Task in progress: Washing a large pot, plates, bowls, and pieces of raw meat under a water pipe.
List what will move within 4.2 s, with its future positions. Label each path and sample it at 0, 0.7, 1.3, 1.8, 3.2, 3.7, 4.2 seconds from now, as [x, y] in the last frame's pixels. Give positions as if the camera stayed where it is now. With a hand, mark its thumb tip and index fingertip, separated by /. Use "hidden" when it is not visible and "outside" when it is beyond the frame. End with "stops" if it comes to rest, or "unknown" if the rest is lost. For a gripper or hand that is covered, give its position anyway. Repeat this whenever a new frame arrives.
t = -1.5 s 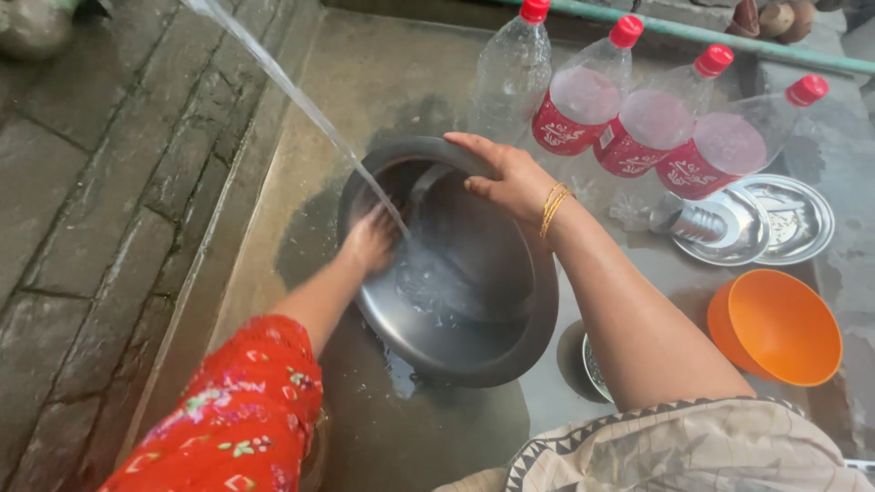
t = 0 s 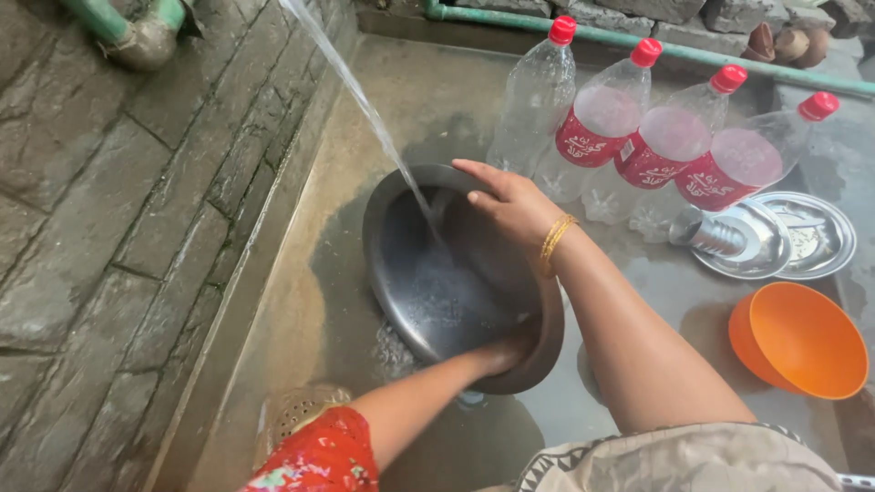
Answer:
large aluminium pot: [462, 279] [451, 271] [424, 251] [420, 254] [450, 257] [527, 254] [535, 262]
left hand: [520, 329]/[538, 319] [469, 312]/[480, 308] [368, 213]/[369, 208] [372, 152]/[380, 162] [416, 181]/[407, 170] [427, 224]/[424, 214] [411, 248]/[451, 262]
right hand: [471, 203]/[454, 166] [451, 192]/[422, 178] [405, 173]/[415, 169] [384, 153]/[394, 164] [468, 170]/[468, 185] [637, 203]/[595, 210] [679, 251]/[625, 250]

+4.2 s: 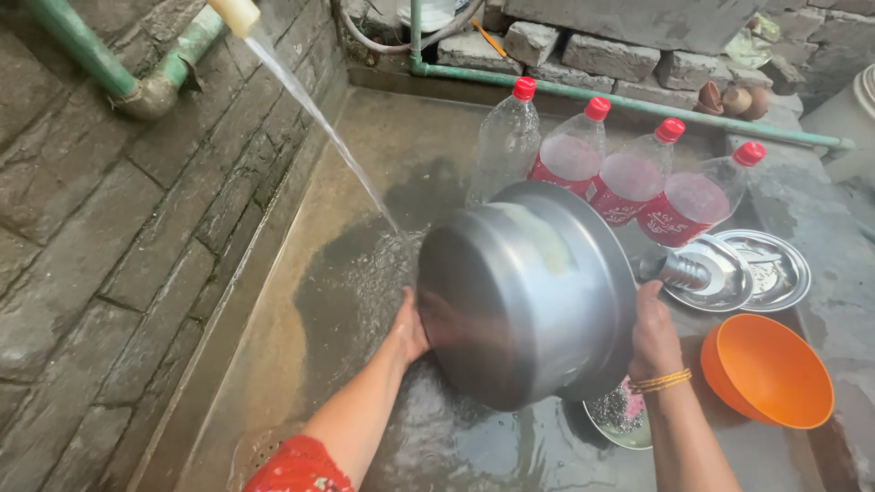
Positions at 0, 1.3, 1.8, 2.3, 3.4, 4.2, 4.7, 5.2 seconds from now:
large aluminium pot: [526, 294] [433, 316] [438, 318] [437, 320] [425, 330] [429, 329] [356, 432] [461, 292]
orange plastic bowl: [768, 370] [768, 370] [768, 370] [768, 370] [762, 377] [638, 305] [467, 311] hidden
left hand: [408, 284]/[446, 297] [334, 268]/[368, 271] [347, 272]/[363, 273] [386, 213]/[394, 212] [363, 442]/[401, 382] [348, 361]/[365, 361] [320, 389]/[346, 373] [320, 235]/[337, 257]
right hand: [656, 278]/[609, 280] [524, 328]/[530, 299] [521, 327]/[528, 295] [604, 330]/[609, 323] [741, 407]/[734, 407] [661, 348]/[654, 344] [499, 340]/[503, 329] [516, 343]/[516, 341]

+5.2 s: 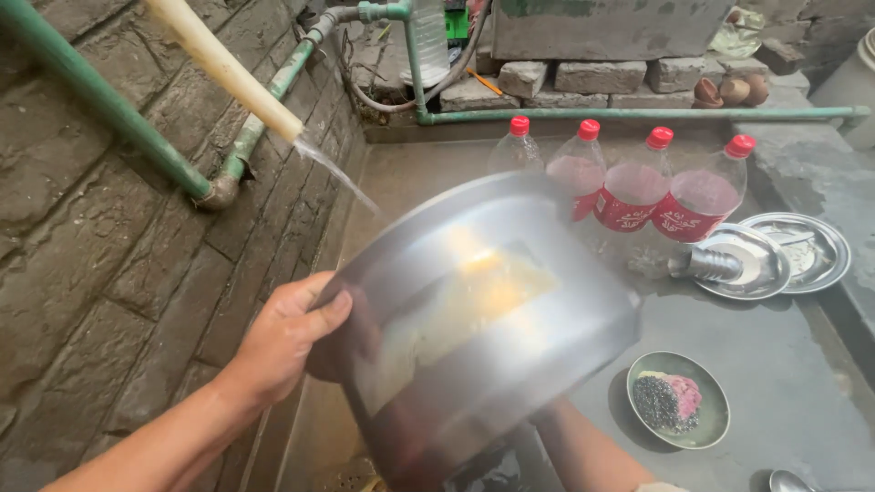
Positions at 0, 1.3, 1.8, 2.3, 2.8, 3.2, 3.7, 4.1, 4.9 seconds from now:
large aluminium pot: [472, 325] [446, 304] [427, 296] [524, 252] [606, 273] [699, 287] outside outside outside
left hand: [349, 297]/[365, 312] [355, 234]/[373, 241] [320, 263]/[350, 272] [411, 267]/[444, 276] [457, 259]/[486, 270] [548, 263]/[566, 273] [635, 319]/[644, 326] [626, 341]/[632, 341] [649, 371]/[653, 370]
right hand: [552, 363]/[553, 361] [511, 329]/[495, 314] [540, 300]/[514, 295] [675, 168]/[635, 190] [800, 229]/[737, 234] outside/[839, 281] outside outside outside

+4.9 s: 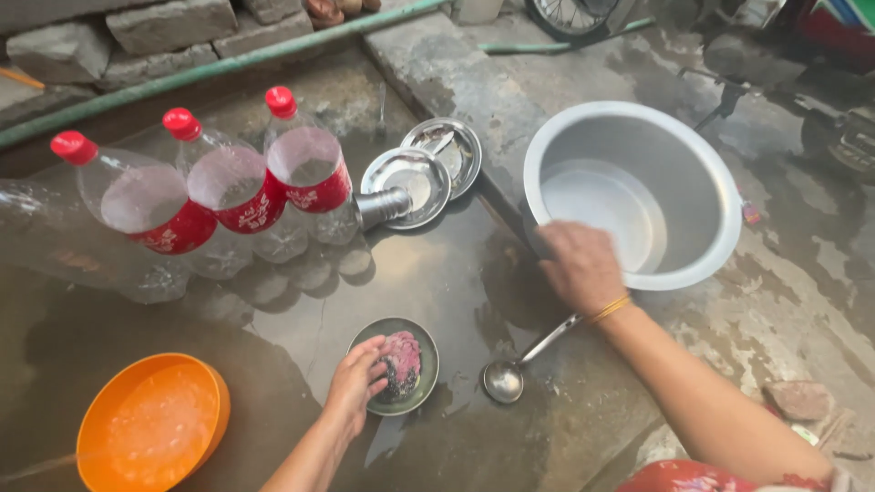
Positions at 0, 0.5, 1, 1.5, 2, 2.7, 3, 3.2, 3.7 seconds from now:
large aluminium pot: [629, 198] [528, 225] stops
orange plastic bowl: [153, 422] [153, 422] [153, 422] [153, 422] [153, 422] [153, 422] [149, 427] [162, 427] [141, 465]
steel ladle: [536, 351] [540, 348] [286, 375] [143, 481] [162, 483] stops
deep steel plate: [406, 187] [406, 187] [406, 187] [406, 187] [397, 185] [420, 248] [371, 299] [306, 343] [255, 360]
flat steel plate: [446, 154] [446, 154] [446, 154] [446, 154] [430, 153] [443, 213] [372, 247] [289, 284] [235, 309]
ribbed steel cup: [381, 206] [381, 206] [381, 206] [381, 206] [375, 205] [401, 266] [359, 322] [293, 373] [219, 367]
left hand: [372, 349]/[383, 339] [366, 374]/[377, 363] [346, 390]/[342, 382] [138, 490]/[168, 481] outside outside outside/[135, 490] [154, 487]/[145, 480] outside
right hand: [547, 272]/[543, 234] [548, 345]/[540, 343] [300, 388]/[292, 387] [458, 219]/[459, 221] [444, 199]/[449, 197] [476, 257]/[479, 257] [446, 283]/[443, 283] [384, 306]/[380, 305] [324, 319]/[325, 319]

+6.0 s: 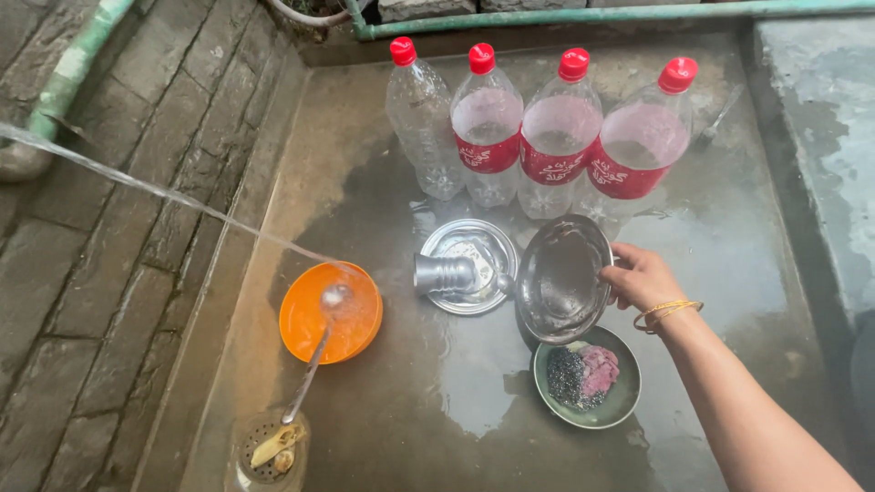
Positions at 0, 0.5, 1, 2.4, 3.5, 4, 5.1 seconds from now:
deep steel plate: [563, 279] [580, 287] [618, 293] [724, 327] [767, 368] [530, 293] [431, 329]
pink dishcloth: [599, 368] [599, 368] [599, 368] [603, 374] [579, 322] [464, 251] [412, 304]
right hand: [604, 274]/[597, 249] [624, 282]/[616, 265] [678, 297]/[670, 280] [814, 350]/[802, 340] outside/[865, 354] [598, 232]/[567, 231] [502, 314]/[473, 300]

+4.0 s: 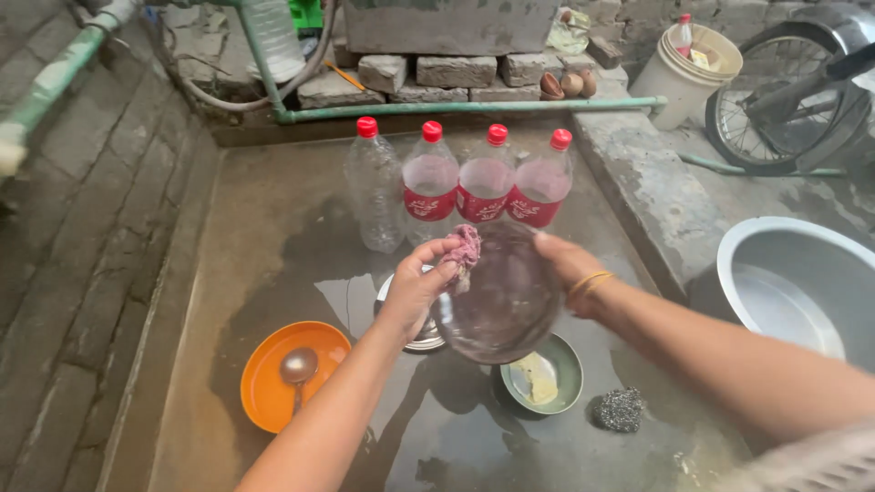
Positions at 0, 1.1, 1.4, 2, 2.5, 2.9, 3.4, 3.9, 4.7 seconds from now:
deep steel plate: [498, 291] [414, 347] [443, 323] [428, 327] [426, 334] [398, 359] [392, 363] [414, 337] [430, 374]
pink dishcloth: [463, 250] [412, 312] [457, 361] [436, 365] [405, 348] [394, 320] [419, 328] [448, 362] hidden
left hand: [454, 267]/[459, 247] [426, 329]/[426, 294] [457, 371]/[458, 341] [440, 372]/[437, 339] [411, 360]/[403, 322] [414, 340]/[406, 303] [432, 353]/[426, 312] [449, 377]/[441, 337] [398, 368]/[393, 356]
right hand: [538, 237]/[515, 242] [473, 320]/[445, 315] [501, 307]/[474, 301] [485, 309]/[456, 302] [476, 313]/[454, 305] [454, 324]/[432, 316] [451, 325]/[425, 320] [469, 318]/[450, 310] [430, 355]/[428, 343]

